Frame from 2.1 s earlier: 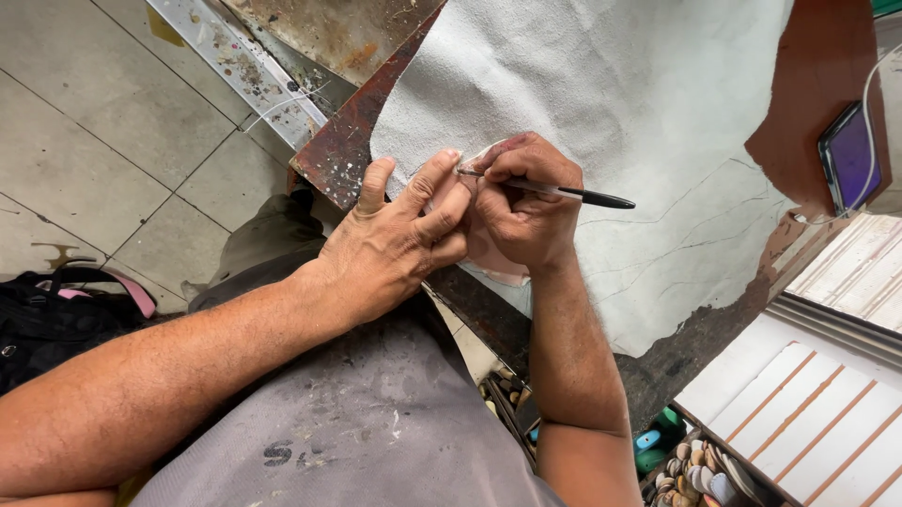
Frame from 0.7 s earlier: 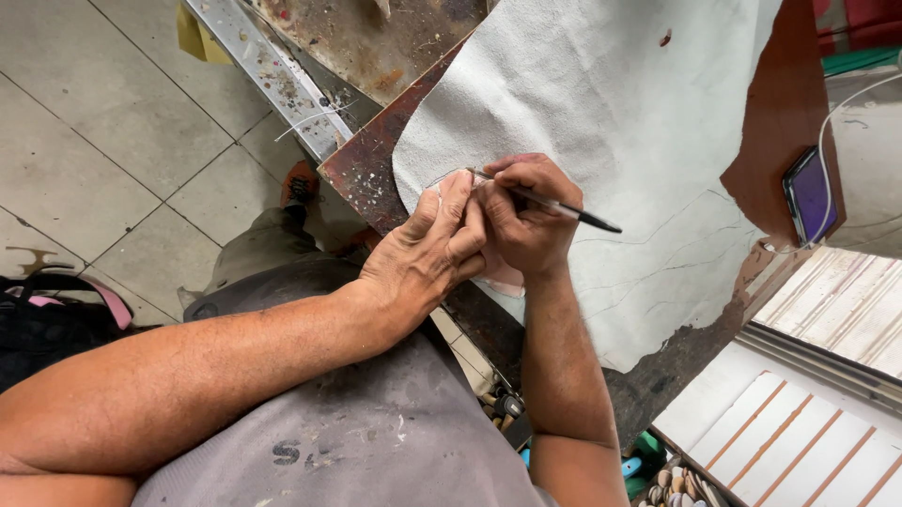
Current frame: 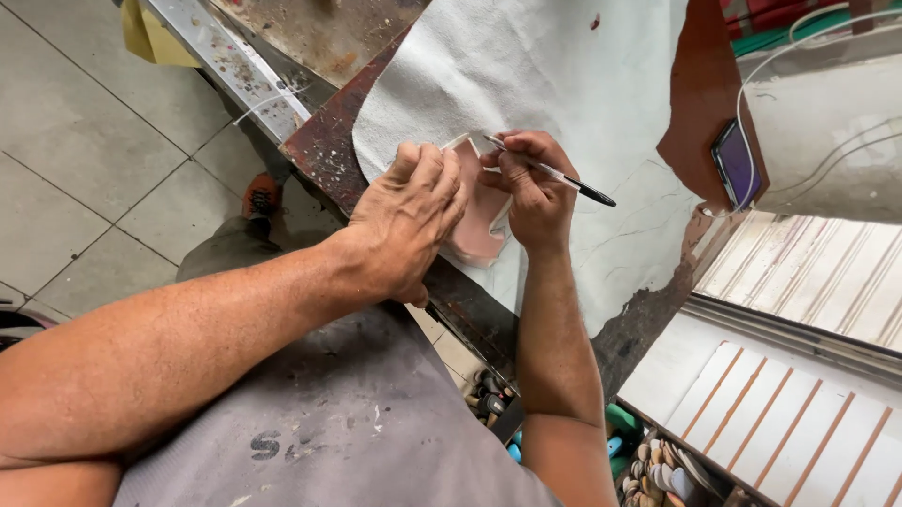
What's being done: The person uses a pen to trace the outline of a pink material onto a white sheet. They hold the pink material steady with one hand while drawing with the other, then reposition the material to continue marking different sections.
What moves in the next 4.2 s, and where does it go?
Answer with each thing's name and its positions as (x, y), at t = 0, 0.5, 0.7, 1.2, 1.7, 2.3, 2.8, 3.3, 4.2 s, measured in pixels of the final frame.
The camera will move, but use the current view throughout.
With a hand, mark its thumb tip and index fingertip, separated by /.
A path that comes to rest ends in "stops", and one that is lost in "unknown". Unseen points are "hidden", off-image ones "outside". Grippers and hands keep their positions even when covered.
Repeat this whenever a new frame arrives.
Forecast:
clear ballpoint pen with black cap: (550, 170) (569, 166) (586, 168) (578, 170) (563, 147) (546, 121) (538, 125) (506, 142) (587, 114)
left hand: (424, 304)/(454, 181) (476, 195)/(458, 189) (478, 201)/(463, 190) (491, 241)/(497, 184) (506, 233)/(498, 183) (504, 234)/(500, 186) (490, 231)/(498, 182) (484, 232)/(493, 186) (483, 267)/(476, 223)
right hand: (508, 148)/(513, 147) (532, 166)/(533, 151) (537, 170)/(538, 168) (535, 185)/(535, 184) (519, 162)/(518, 163) (497, 127)/(499, 131) (480, 129)/(491, 128) (445, 152)/(456, 151) (573, 96)/(567, 81)

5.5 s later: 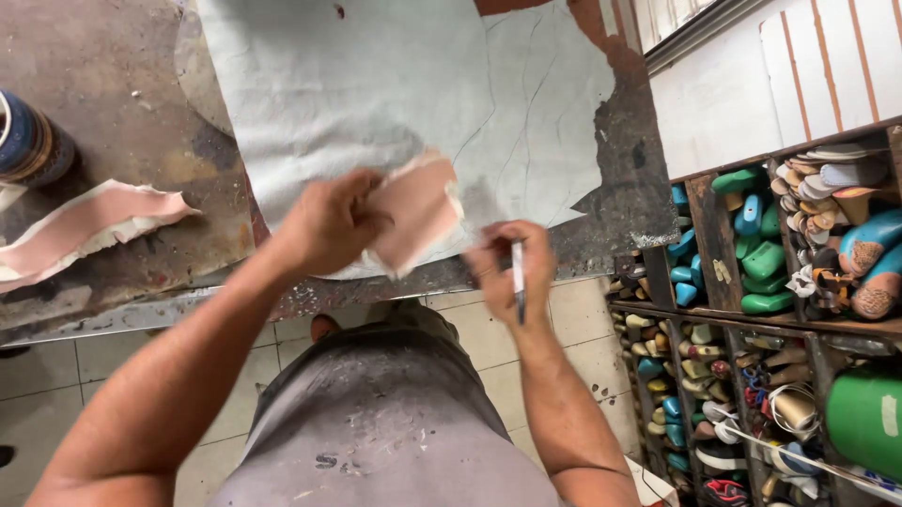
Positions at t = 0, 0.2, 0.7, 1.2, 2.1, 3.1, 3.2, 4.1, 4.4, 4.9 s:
clear ballpoint pen with black cap: (517, 270) (582, 220) (613, 189) (629, 230) (539, 232) (508, 162) stops
pink pattern piece with white edges: (411, 211) (412, 133) (397, 123) (397, 123) (429, 195) (442, 189) stops
large white leather sheet: (402, 106) (402, 106) (417, 104) (412, 146) (433, 178) stops
left hand: (385, 230)/(389, 188) (378, 129)/(399, 113) (331, 238)/(295, 190) (333, 276)/(337, 249) (418, 207)/(432, 174) (441, 215)/(426, 187) (439, 219)/(423, 189) (432, 220)/(433, 192) (440, 222)/(437, 194) (442, 225)/(431, 193)
right hand: (464, 241)/(497, 228) (551, 196)/(585, 189) (581, 181)/(610, 174) (601, 224)/(631, 208) (504, 226)/(523, 214) (468, 174)/(490, 154) (466, 175)/(489, 154) (466, 173)/(489, 152) (472, 173)/(493, 151) (476, 175)/(494, 154)

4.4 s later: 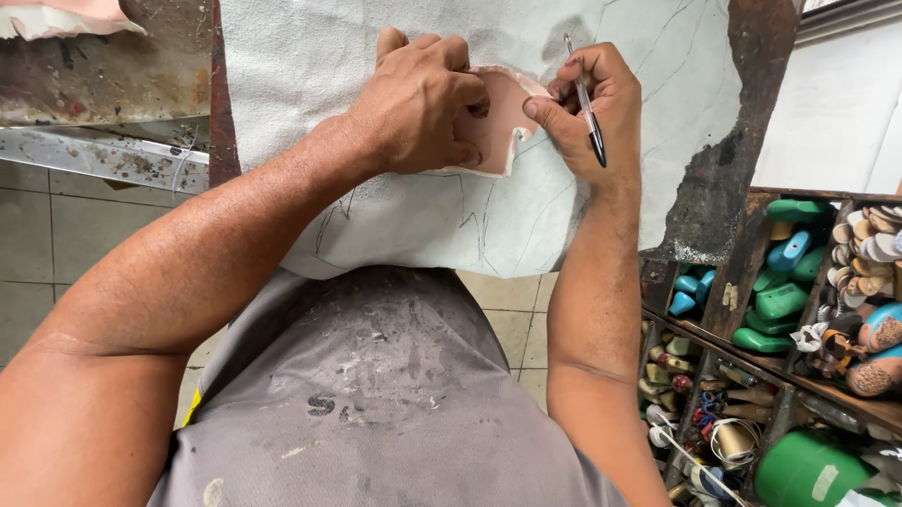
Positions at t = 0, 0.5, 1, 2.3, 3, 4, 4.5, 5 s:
clear ballpoint pen with black cap: (585, 101) (586, 104) (582, 103) (564, 125) (565, 127) (556, 125) (521, 141) (518, 141)
pink pattern piece with white edges: (488, 118) (488, 116) (484, 116) (480, 121) (472, 117) (467, 118) (461, 108) (465, 110)
left hand: (465, 152)/(474, 115) (466, 156)/(466, 111) (456, 161)/(461, 119) (470, 160)/(468, 103) (436, 147)/(436, 109) (459, 126)/(453, 94) (394, 206)/(409, 205) (340, 263)/(344, 249)
right hand: (528, 102)/(566, 79) (532, 105)/(567, 84) (526, 110)/(561, 89) (506, 125)/(549, 105) (504, 125)/(548, 106) (494, 130)/(549, 104) (487, 143)/(508, 125) (481, 141)/(502, 119)

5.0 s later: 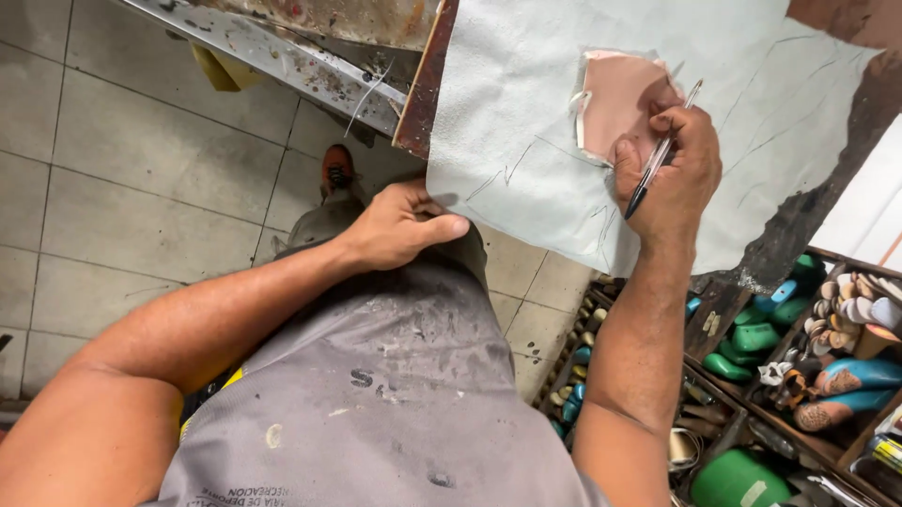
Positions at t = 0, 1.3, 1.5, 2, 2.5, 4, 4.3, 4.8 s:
clear ballpoint pen with black cap: (662, 149) (683, 170) (730, 180) (718, 173) (699, 77) (714, 108) (701, 146) (701, 157)
large white leather sheet: (641, 85) (624, 79) stops
left hand: (463, 223)/(459, 210) (650, 126)/(628, 130) (634, 145)/(633, 144) (644, 162)/(656, 140) (620, 174)/(655, 133) (655, 158)/(670, 129) (639, 166)/(669, 123) (653, 146)/(675, 124)
right hand: (621, 139)/(657, 126) (655, 144)/(682, 135) (704, 149)/(729, 150) (699, 151)/(713, 147) (664, 76)/(691, 49) (683, 97)/(710, 88) (690, 120)/(694, 128) (665, 135)/(705, 127)

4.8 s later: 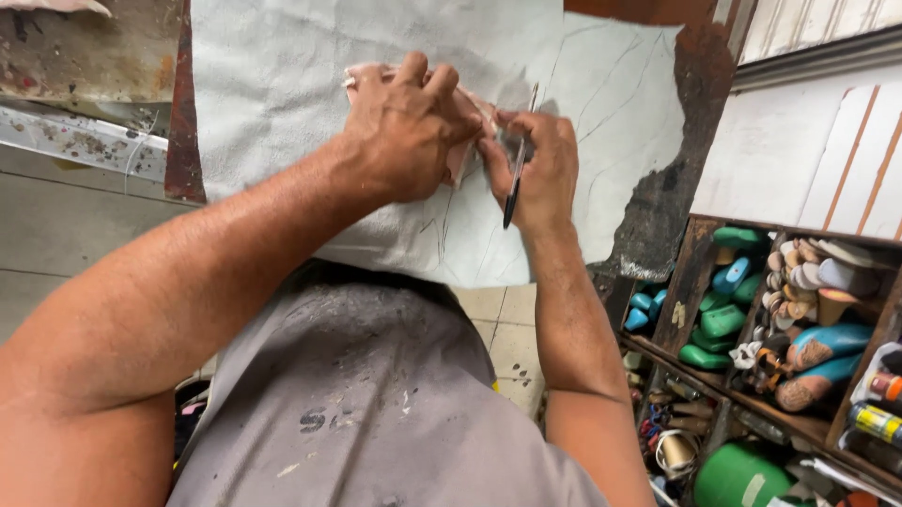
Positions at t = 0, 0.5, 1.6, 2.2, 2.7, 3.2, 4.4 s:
pink pattern piece with white edges: (419, 115) (419, 117) (422, 118) (421, 121) (434, 128) stops
left hand: (455, 153)/(481, 127) (450, 172)/(464, 142) (454, 157)/(455, 153) (453, 172)/(459, 158) (437, 170)/(435, 91) (444, 176)/(426, 98) (442, 178)/(422, 104)
right hand: (482, 140)/(513, 126) (481, 148)/(506, 119) (484, 154)/(512, 119) (484, 155)/(512, 126) (474, 158)/(509, 131) (469, 160)/(507, 131) (467, 162)/(505, 141)

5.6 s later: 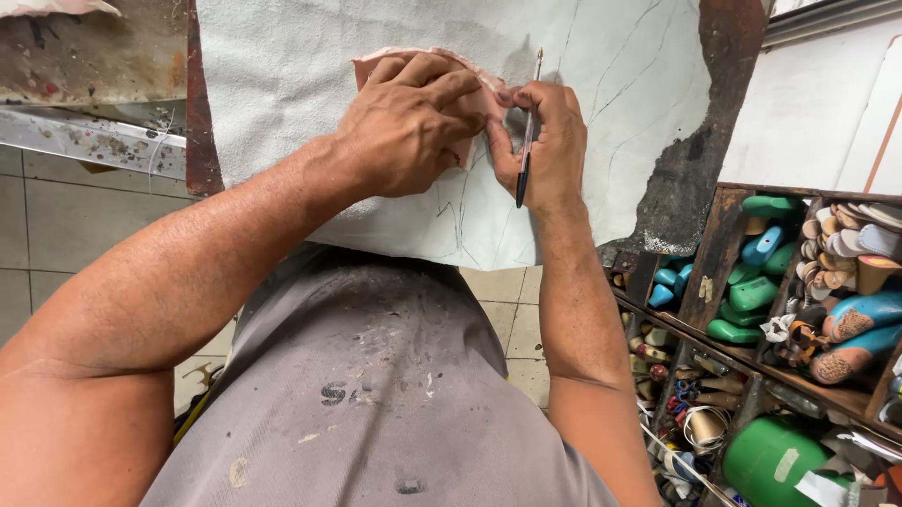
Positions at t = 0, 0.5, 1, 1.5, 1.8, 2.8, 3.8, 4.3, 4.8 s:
clear ballpoint pen with black cap: (528, 128) (538, 130) (532, 125) (556, 124) (611, 127) (512, 58) (533, 14) outside (690, 108)
left hand: (460, 152)/(479, 143) (470, 157)/(469, 142) (463, 149)/(479, 127) (463, 156)/(496, 106) (474, 144)/(506, 107) (460, 149)/(479, 122) (461, 159)/(492, 105) (460, 154)/(485, 115) (463, 142)/(496, 116)
right hand: (495, 124)/(513, 98) (492, 123)/(522, 102) (494, 118)/(511, 95) (518, 112)/(537, 96) (576, 123)/(561, 97) (493, 87)/(497, 66) (505, 80)/(493, 65) (542, 31)/(559, 21) (699, 78)/(644, 68)

